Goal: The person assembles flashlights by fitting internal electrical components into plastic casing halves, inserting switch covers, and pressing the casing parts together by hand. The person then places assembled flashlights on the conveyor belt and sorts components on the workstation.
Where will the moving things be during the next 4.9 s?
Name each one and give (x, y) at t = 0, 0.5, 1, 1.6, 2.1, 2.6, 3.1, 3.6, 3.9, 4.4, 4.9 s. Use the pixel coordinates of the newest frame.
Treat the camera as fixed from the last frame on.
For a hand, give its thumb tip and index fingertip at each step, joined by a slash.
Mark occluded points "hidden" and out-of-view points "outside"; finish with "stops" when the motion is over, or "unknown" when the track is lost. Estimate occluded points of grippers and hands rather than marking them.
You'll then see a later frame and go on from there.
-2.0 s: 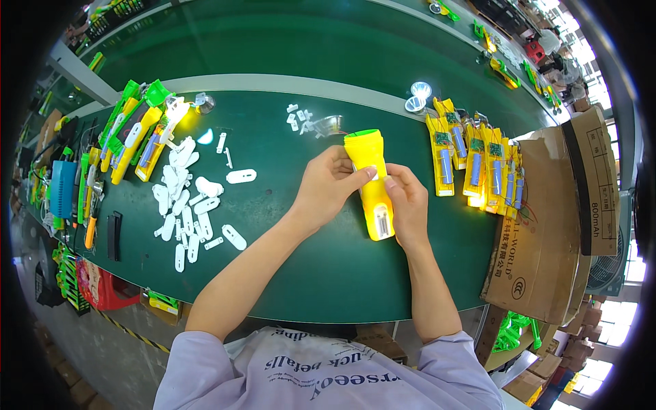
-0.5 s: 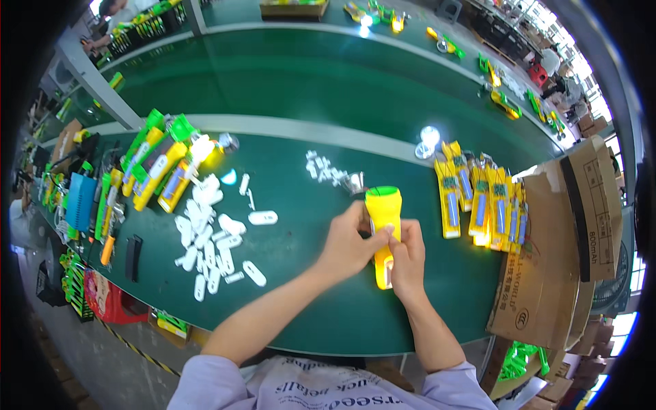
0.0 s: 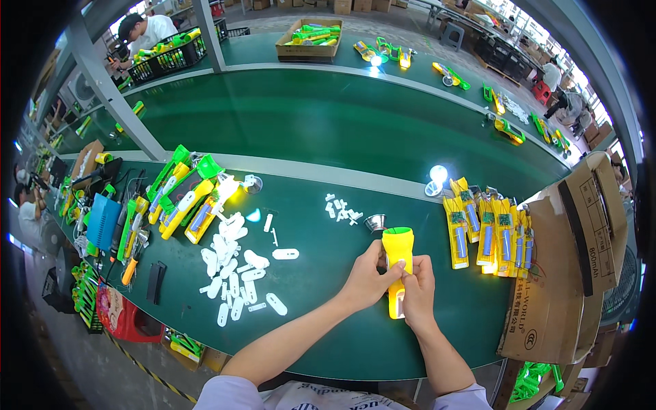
yellow and green flashlight: (399, 271) (397, 272) (395, 269) (409, 247) (402, 241) (323, 108) (322, 99) (309, 97) stops
yellow casing half with battery and reflector: (467, 210) (467, 210) (467, 210) (467, 210) (467, 210) (467, 210) (467, 210) (467, 210) (467, 210) (466, 215) (469, 231)
left hand: (403, 261)/(395, 251) (396, 262)/(393, 249) (393, 256)/(388, 245) (369, 241)/(367, 243) (383, 269)/(367, 244) (322, 110)/(310, 120) (325, 91)/(304, 90) (414, 166)/(415, 160) (441, 160)/(434, 160) (467, 185)/(453, 183) (461, 203)/(454, 197)
right hand: (401, 266)/(404, 263) (402, 271)/(401, 262) (404, 270)/(399, 258) (406, 265)/(416, 242) (407, 264)/(410, 258) (389, 264)/(390, 253) (389, 259)/(393, 253) (397, 248)/(398, 248) stops

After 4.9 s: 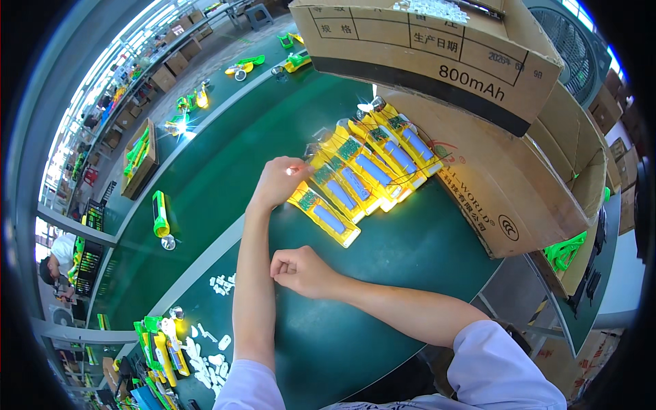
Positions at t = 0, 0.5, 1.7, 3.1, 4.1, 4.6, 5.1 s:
left hand: (310, 171)/(305, 170) (262, 156)/(257, 159) (407, 293)/(404, 281) (457, 373)/(465, 348) unknown
right hand: (278, 277)/(278, 276) (278, 279)/(278, 277) (288, 232)/(290, 243) (306, 184)/(298, 176) (304, 165)/(313, 165) (307, 157)/(313, 157) (309, 174)/(303, 169)

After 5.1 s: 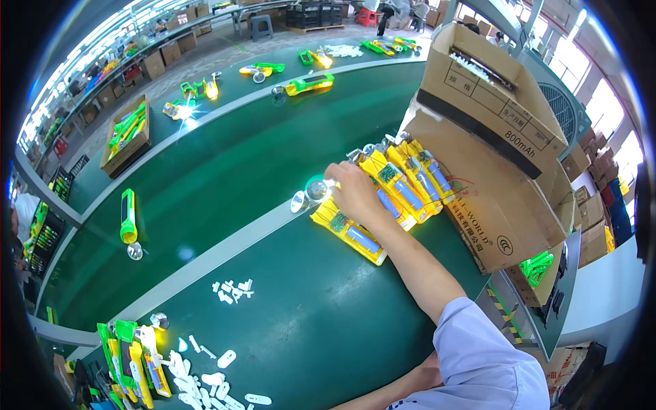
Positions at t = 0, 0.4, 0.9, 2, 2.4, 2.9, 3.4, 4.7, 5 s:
yellow casing half with battery and reflector: (384, 202) (386, 200) (366, 211) stops
right hand: (338, 186)/(332, 180) (325, 188)/(321, 179) (305, 209)/(306, 194) (304, 225)/(301, 203) (266, 265)/(284, 263) (267, 287)/(293, 284) (283, 279)/(321, 262) (268, 115)/(281, 114) (303, 90)/(297, 67)

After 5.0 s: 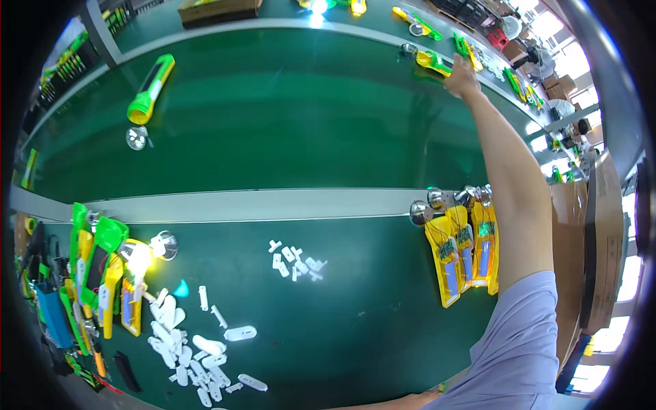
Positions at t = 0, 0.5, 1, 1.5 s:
yellow and green flashlight: (439, 66) (449, 73) (394, 95) (382, 254)
right hand: (456, 78)/(464, 53) (452, 78)/(450, 58) (409, 111)/(404, 93) (371, 271)/(385, 247)

